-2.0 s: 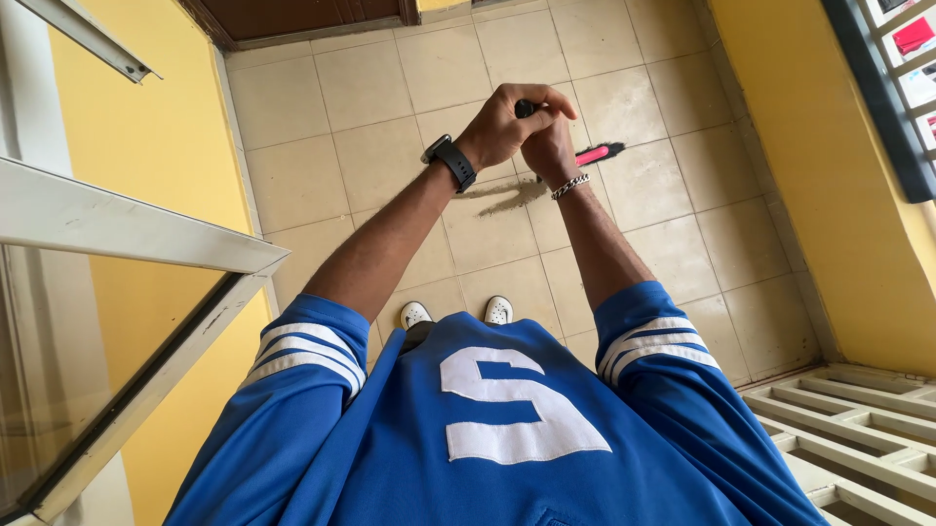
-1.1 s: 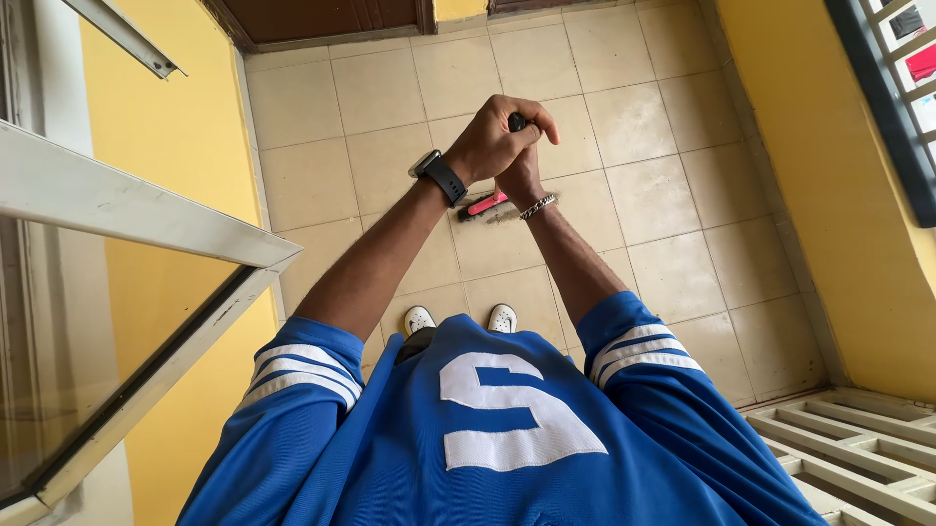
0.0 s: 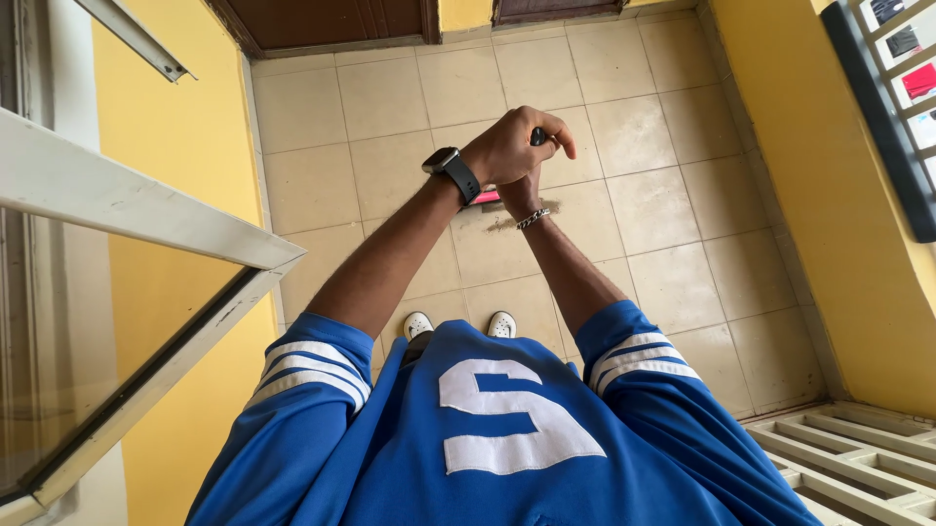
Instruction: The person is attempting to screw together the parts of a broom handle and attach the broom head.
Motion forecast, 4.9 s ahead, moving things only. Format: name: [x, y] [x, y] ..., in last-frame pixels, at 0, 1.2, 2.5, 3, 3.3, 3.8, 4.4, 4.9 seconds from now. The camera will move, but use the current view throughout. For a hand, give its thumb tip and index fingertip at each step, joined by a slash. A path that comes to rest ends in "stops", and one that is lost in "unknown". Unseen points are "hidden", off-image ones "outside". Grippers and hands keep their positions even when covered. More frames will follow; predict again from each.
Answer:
broom with pink and black head: [488, 196] [516, 215] [640, 224] [594, 168] [591, 236] [524, 204] [544, 181] [525, 184]
left hand: [552, 147]/[567, 156] [576, 132]/[590, 143] [637, 185]/[656, 160] [621, 177]/[627, 173] [610, 162]/[612, 164] [590, 132]/[588, 135] [602, 122]/[603, 122] [564, 131]/[559, 133]
right hand: [492, 146]/[504, 136] [524, 141]/[523, 138] [608, 157]/[613, 160] [582, 177]/[583, 174] [564, 184]/[570, 182] [529, 162]/[528, 154] [534, 137]/[542, 121] [507, 145]/[506, 122]

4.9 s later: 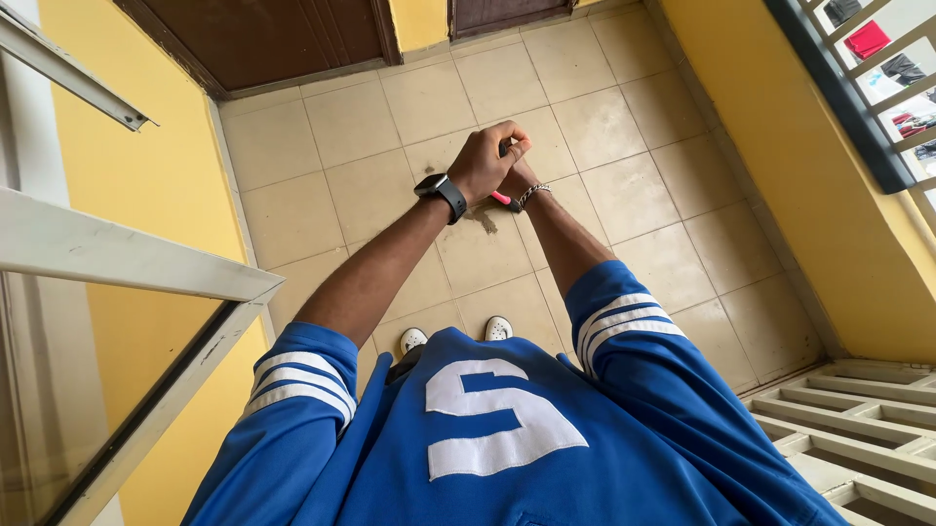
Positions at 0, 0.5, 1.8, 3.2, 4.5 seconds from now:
broom with pink and black head: [500, 197] [526, 196] [459, 222] [453, 200] [484, 152]
left hand: [528, 144]/[524, 146] [584, 128]/[580, 131] [503, 125]/[497, 132] [505, 147]/[495, 130] [507, 149]/[498, 150]
right hand: [479, 161]/[475, 139] [516, 150]/[522, 135] [459, 166]/[454, 153] [465, 159]/[469, 142] [470, 170]/[465, 157]

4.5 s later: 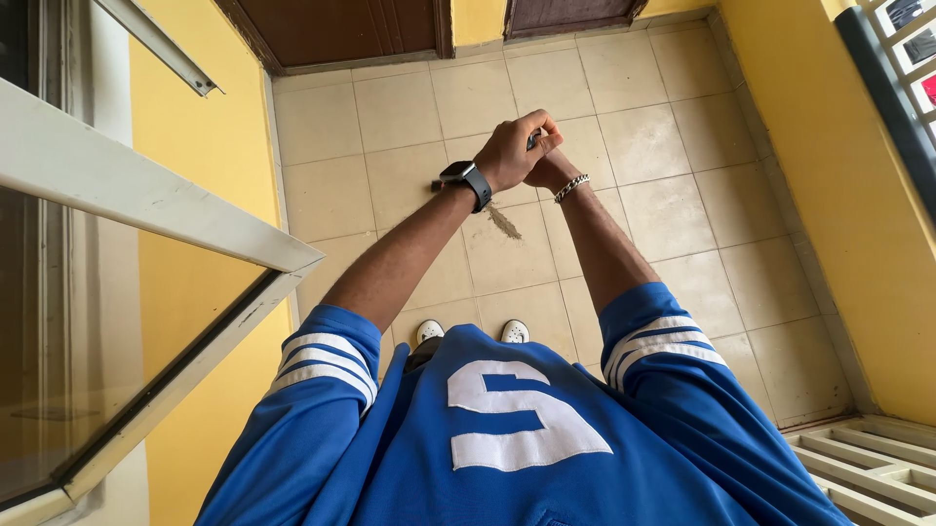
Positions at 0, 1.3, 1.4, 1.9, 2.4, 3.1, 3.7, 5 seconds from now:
broom with pink and black head: [532, 140] [529, 199] [521, 206] [534, 188] [517, 153] [519, 203] [539, 193] [536, 180]
left hand: [561, 137]/[551, 138] [592, 148]/[580, 154] [598, 140]/[586, 146] [610, 131]/[594, 139] [567, 178]/[559, 181] [596, 150]/[585, 158] [615, 140]/[604, 150] [620, 97]/[610, 105]
right hand: [512, 159]/[510, 146] [538, 169]/[539, 162] [538, 160]/[541, 148] [545, 141]/[552, 129] [527, 180]/[531, 169] [544, 166]/[540, 162] [551, 156]/[552, 152] [548, 130]/[552, 128]

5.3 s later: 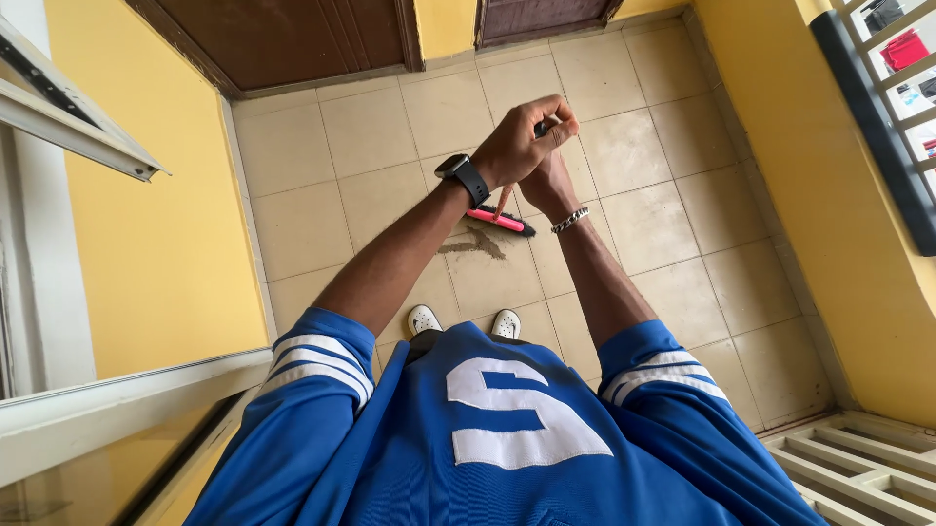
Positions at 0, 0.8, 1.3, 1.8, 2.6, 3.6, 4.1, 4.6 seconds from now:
broom with pink and black head: [497, 215] [483, 144] [483, 207] [537, 196] [498, 217] [505, 199] [521, 208] [564, 174]
left hand: [577, 130]/[569, 134] [525, 169]/[520, 174] [561, 150]/[555, 154] [610, 146]/[605, 153] [582, 118]/[576, 125] [557, 149]/[550, 154] [621, 137]/[608, 142] [587, 183]/[580, 185]
right hand: [511, 156]/[516, 143] [488, 182]/[495, 178] [508, 174]/[505, 171] [548, 158]/[548, 152] [509, 147]/[517, 129] [496, 173]/[496, 151] [542, 150]/[547, 134] [544, 180]/[548, 173]

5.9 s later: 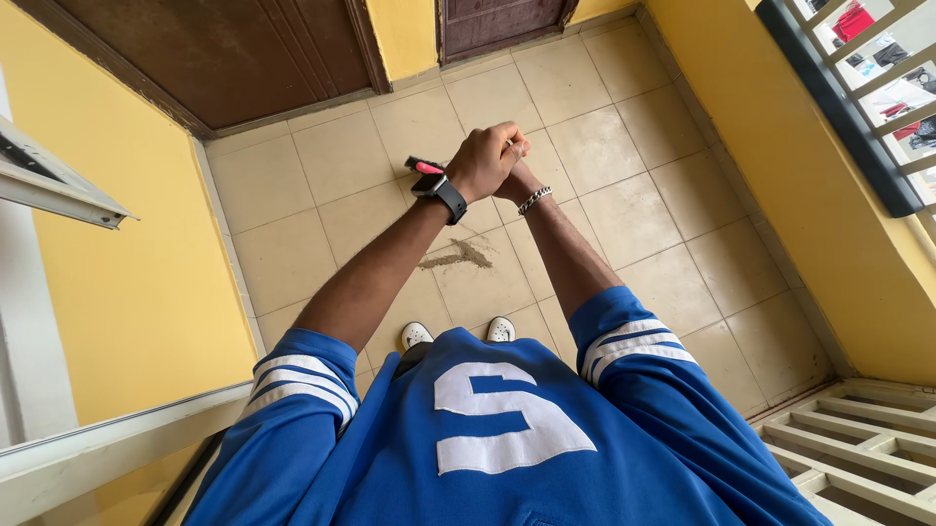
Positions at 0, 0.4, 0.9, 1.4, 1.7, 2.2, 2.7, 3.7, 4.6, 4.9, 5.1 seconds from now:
broom with pink and black head: [429, 168] [509, 149] [462, 246] [530, 218] [508, 225] [492, 227] [511, 193] [410, 207] [420, 219] [416, 194] [447, 133]
left hand: [527, 143]/[517, 150] [526, 148]/[518, 158] [572, 134]/[557, 148] [562, 154]/[547, 163] [562, 151]/[549, 160] [583, 114]/[572, 103] [586, 115]/[590, 51] [494, 61]/[492, 70] [442, 74]/[443, 87] [460, 93]/[459, 103] [478, 133]/[470, 134]
right hand: [476, 178]/[480, 161] [482, 186]/[486, 179] [491, 177]/[496, 165] [502, 181]/[508, 171] [498, 188]/[502, 183] [510, 144]/[519, 120] [596, 71]/[603, 67] [437, 126]/[438, 127] [413, 152]/[410, 128] [426, 146]/[425, 132] [441, 146]/[440, 137]

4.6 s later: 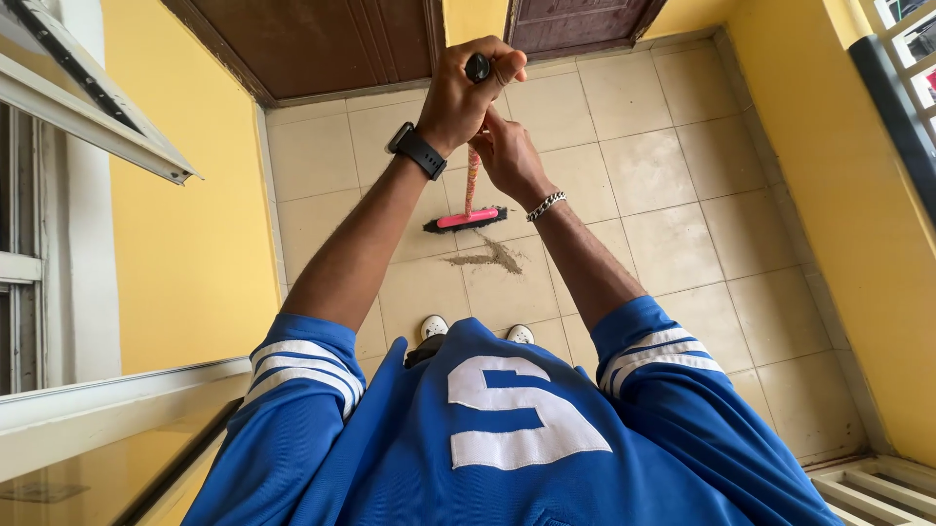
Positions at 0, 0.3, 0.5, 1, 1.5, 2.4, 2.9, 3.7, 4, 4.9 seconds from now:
broom with pink and black head: [469, 205] [469, 179] [507, 124] [434, 182] [490, 218] [577, 180] [529, 230] [599, 155] [586, 161] [400, 170]
left hand: [523, 61]/[518, 76] [537, 83]/[530, 94] [542, 127]/[532, 127] [548, 147]/[533, 160] [609, 123]/[585, 148] [611, 188]/[603, 187] [608, 150]/[603, 156] [638, 170]/[631, 169] [627, 166]/[614, 170] [532, 129]/[514, 134]
right hand: [472, 137]/[474, 113] [484, 135]/[485, 120] [496, 137]/[496, 128] [503, 176]/[501, 172] [531, 153]/[531, 146] [569, 182]/[577, 176] [547, 159]/[550, 156] [589, 155]/[597, 151] [582, 174]/[586, 167] [469, 149]/[470, 129]

